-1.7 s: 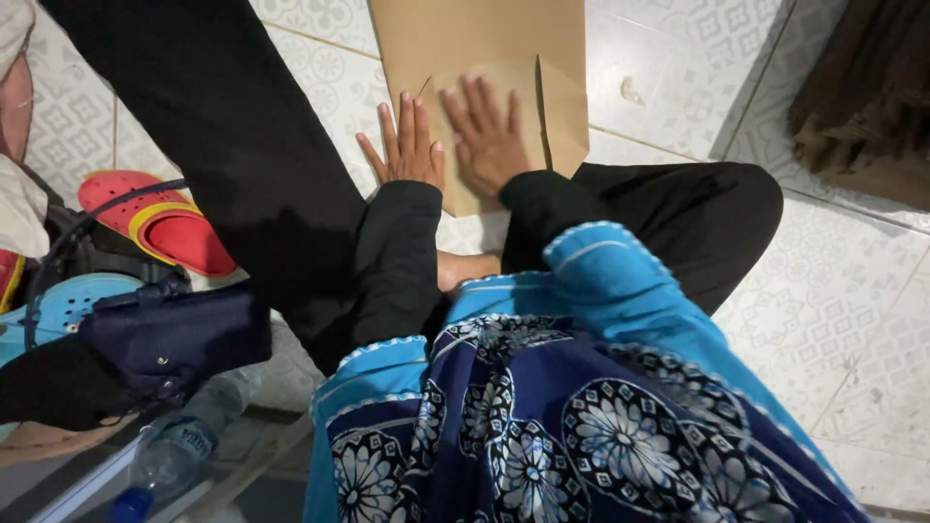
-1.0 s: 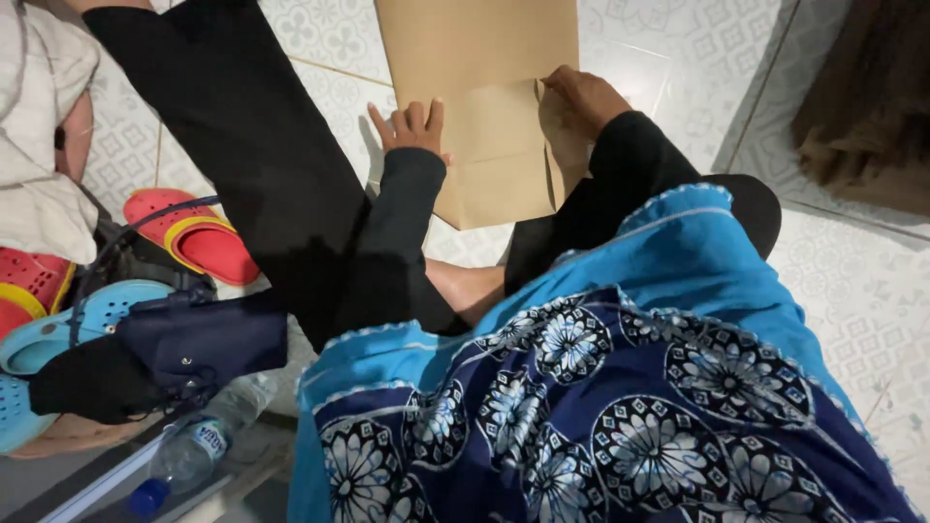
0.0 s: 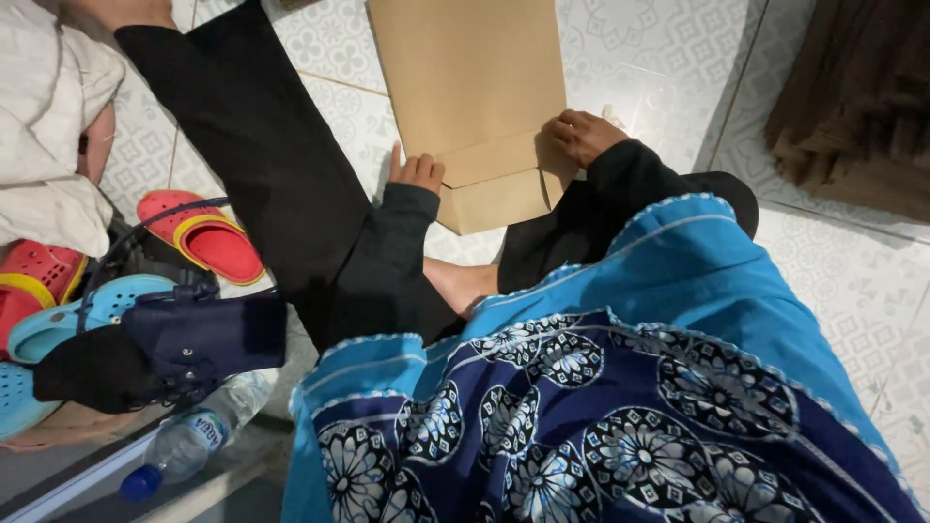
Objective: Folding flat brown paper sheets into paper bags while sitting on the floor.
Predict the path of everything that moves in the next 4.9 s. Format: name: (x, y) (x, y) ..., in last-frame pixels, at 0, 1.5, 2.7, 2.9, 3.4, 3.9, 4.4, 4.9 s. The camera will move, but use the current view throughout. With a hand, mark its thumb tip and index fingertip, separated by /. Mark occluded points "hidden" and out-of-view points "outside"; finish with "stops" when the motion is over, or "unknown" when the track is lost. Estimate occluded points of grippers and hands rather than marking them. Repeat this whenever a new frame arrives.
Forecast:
brown paper bag: (472, 90) (473, 85) (482, 87) (475, 83) (482, 81) outside outside outside
left hand: (429, 163)/(435, 165) (449, 209)/(448, 174) (450, 183)/(457, 152) (448, 180)/(456, 147) (525, 191)/(491, 145) (350, 35)/outside outside outside
right hand: (560, 133)/(559, 132) (552, 167)/(561, 154) (496, 157)/(500, 120) (551, 120)/(577, 80) (542, 146)/(563, 112) (478, 105)/(495, 84) outside outside

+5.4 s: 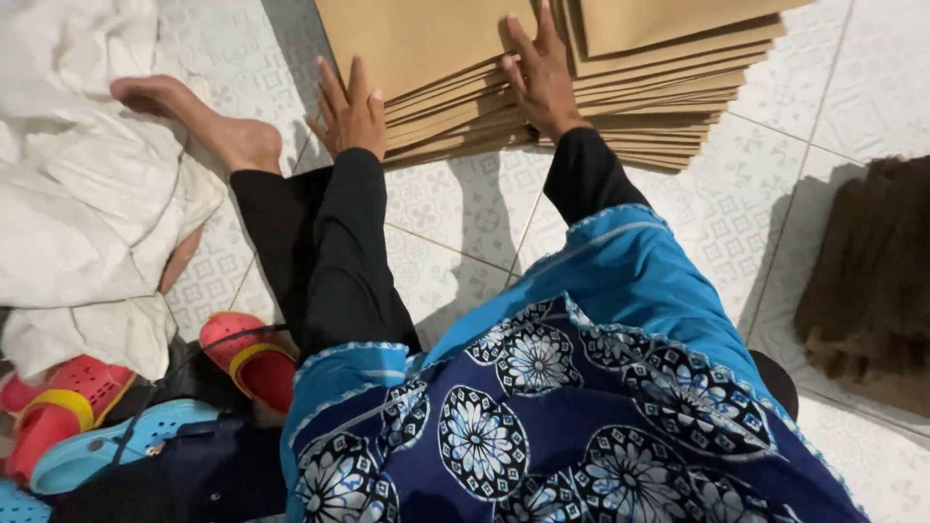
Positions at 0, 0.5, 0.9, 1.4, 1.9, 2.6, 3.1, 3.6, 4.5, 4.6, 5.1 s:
left hand: (381, 94)/(360, 58) (520, 310)/(515, 278) (676, 300)/(695, 274) (878, 294)/(893, 295) (732, 172)/(712, 95) (642, 363)/(656, 340) (650, 329)/(651, 296) (626, 325)/(624, 321) (610, 324)/(616, 324) (611, 324)/(617, 328) (610, 323)/(623, 330)
right hand: (506, 56)/(512, 17) (582, 274)/(576, 249) (797, 336)/(814, 306) outside unknown

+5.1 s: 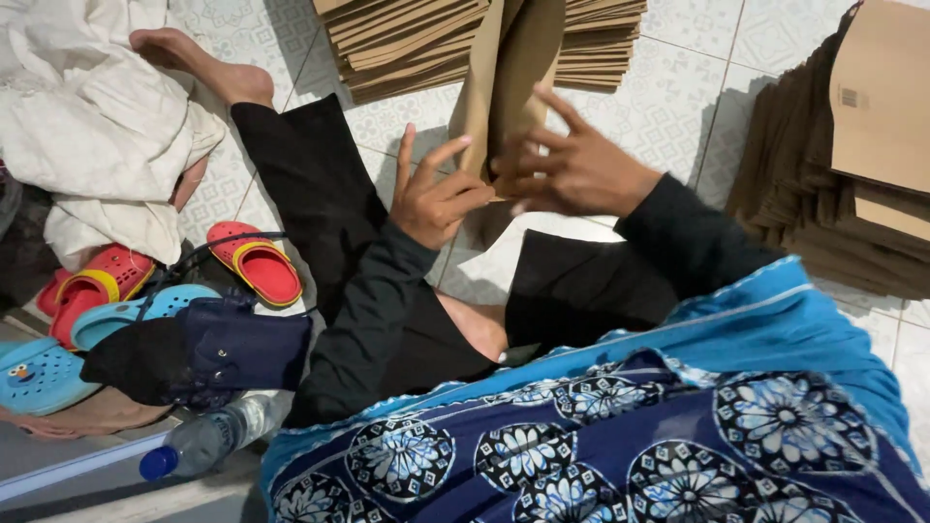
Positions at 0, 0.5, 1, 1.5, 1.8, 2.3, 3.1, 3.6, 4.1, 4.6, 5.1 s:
brown paper bag: (509, 99) (510, 90) (507, 106) (528, 127) (538, 135) (535, 144) (504, 112) (512, 106) (494, 101) stops
left hand: (477, 187)/(489, 192) (498, 184)/(494, 192) (460, 171)/(426, 146) (447, 177)/(448, 158) (455, 179)/(458, 162) (434, 168)/(439, 156) (538, 205)/(507, 161) (482, 198)/(483, 188) (492, 199)/(494, 167) (497, 202)/(501, 195) (502, 199)/(503, 197)
right hand: (519, 199)/(508, 176) (511, 167)/(516, 150) (499, 160)/(509, 174) (500, 146)/(470, 103) (481, 135)/(479, 133) (498, 117)/(496, 112) (521, 122)/(520, 48) (559, 190)/(518, 187) (539, 177)/(530, 160) (530, 195)/(518, 192) (518, 210)/(528, 196)

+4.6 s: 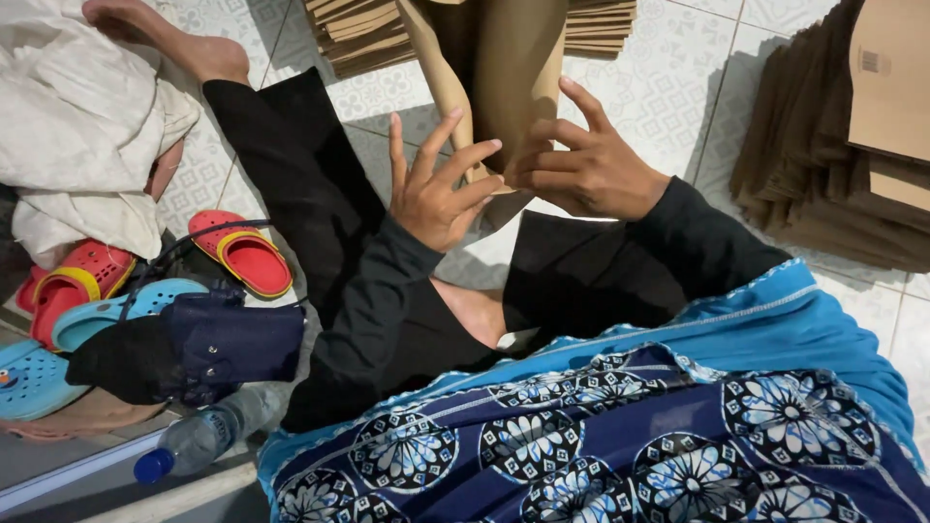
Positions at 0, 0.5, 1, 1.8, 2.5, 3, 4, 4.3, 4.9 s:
brown paper bag: (491, 80) (495, 78) (497, 67) (493, 82) (526, 143) (511, 150) (517, 161) stops
left hand: (493, 187)/(497, 180) (498, 184)/(499, 182) (521, 190)/(506, 174) (433, 152)/(418, 126) (428, 171)/(441, 145) (445, 212)/(464, 199) (438, 233)/(456, 212) (444, 228)/(460, 214) (453, 228)/(456, 218)
right hand: (527, 180)/(514, 176) (515, 196)/(525, 181) (510, 167)/(520, 151) (497, 169)/(499, 167) (466, 117)/(471, 118) (617, 170)/(609, 142) (593, 199)/(594, 198) (602, 192)/(599, 194) (598, 207)/(587, 199)

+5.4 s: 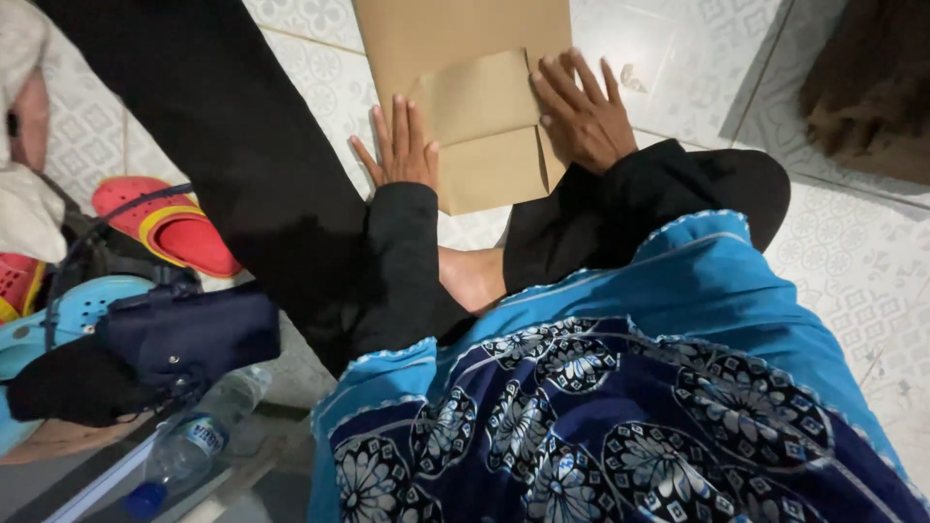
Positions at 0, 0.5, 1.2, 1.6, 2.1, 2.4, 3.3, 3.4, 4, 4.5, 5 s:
brown paper bag: (468, 84) (471, 94) (479, 102) (478, 110) (472, 101) (469, 98) (465, 94) (466, 88) (469, 93) (466, 86) (462, 80)
left hand: (432, 146)/(412, 106) (429, 157)/(398, 122) (405, 160)/(402, 170) (433, 155)/(407, 120) (433, 160)/(405, 127) (431, 166)/(406, 130) (418, 173)/(427, 157) (421, 185)/(437, 161) (433, 196)/(446, 166) (443, 222)/(447, 164) (434, 188)/(430, 161)
right hand: (548, 116)/(536, 75) (549, 119)/(551, 74) (552, 123)/(553, 78) (548, 119)/(549, 76) (463, 147)/(462, 104) (458, 146)/(456, 106) (562, 134)/(554, 125) (555, 134)/(552, 126) (508, 142)/(522, 103) (557, 177)/(550, 139) (549, 147)/(550, 134)

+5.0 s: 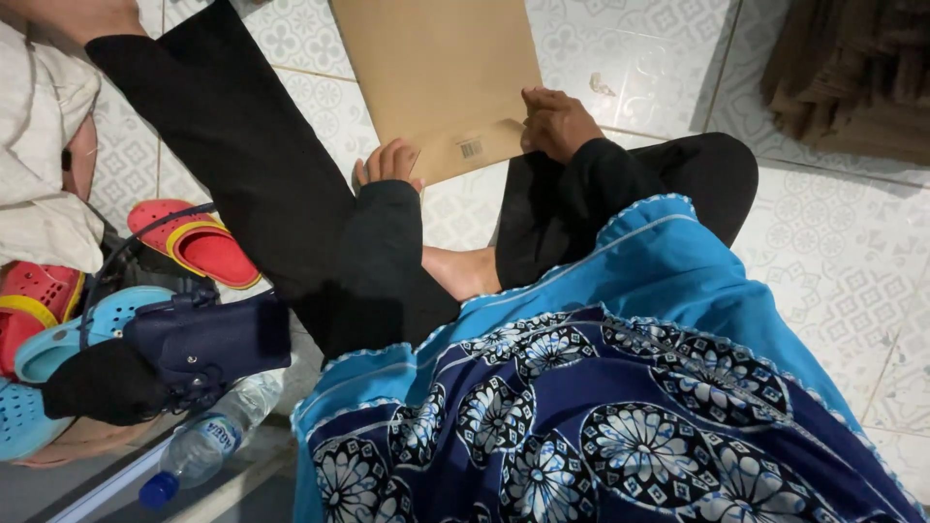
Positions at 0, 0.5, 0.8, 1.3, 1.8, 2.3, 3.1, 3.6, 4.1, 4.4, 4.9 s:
brown paper bag: (442, 76) (442, 61) (446, 67) (437, 60) (439, 75) (429, 78) (421, 81) outside outside outside outside
left hand: (420, 185)/(414, 158) (422, 183)/(425, 150) (430, 186)/(431, 153) (466, 188)/(448, 149) (468, 166)/(458, 133) (407, 177)/(383, 146) (474, 163)/(462, 118) (114, 35)/outside (295, 163)/(273, 157) outside outside
right hand: (531, 139)/(531, 126) (440, 171)/(436, 135) (461, 164)/(462, 124) (517, 127)/(532, 85) (512, 130)/(528, 86) (503, 147)/(523, 105) (469, 135)/(486, 84) (474, 104)/(477, 101) (503, 89)/(512, 63) outside outside

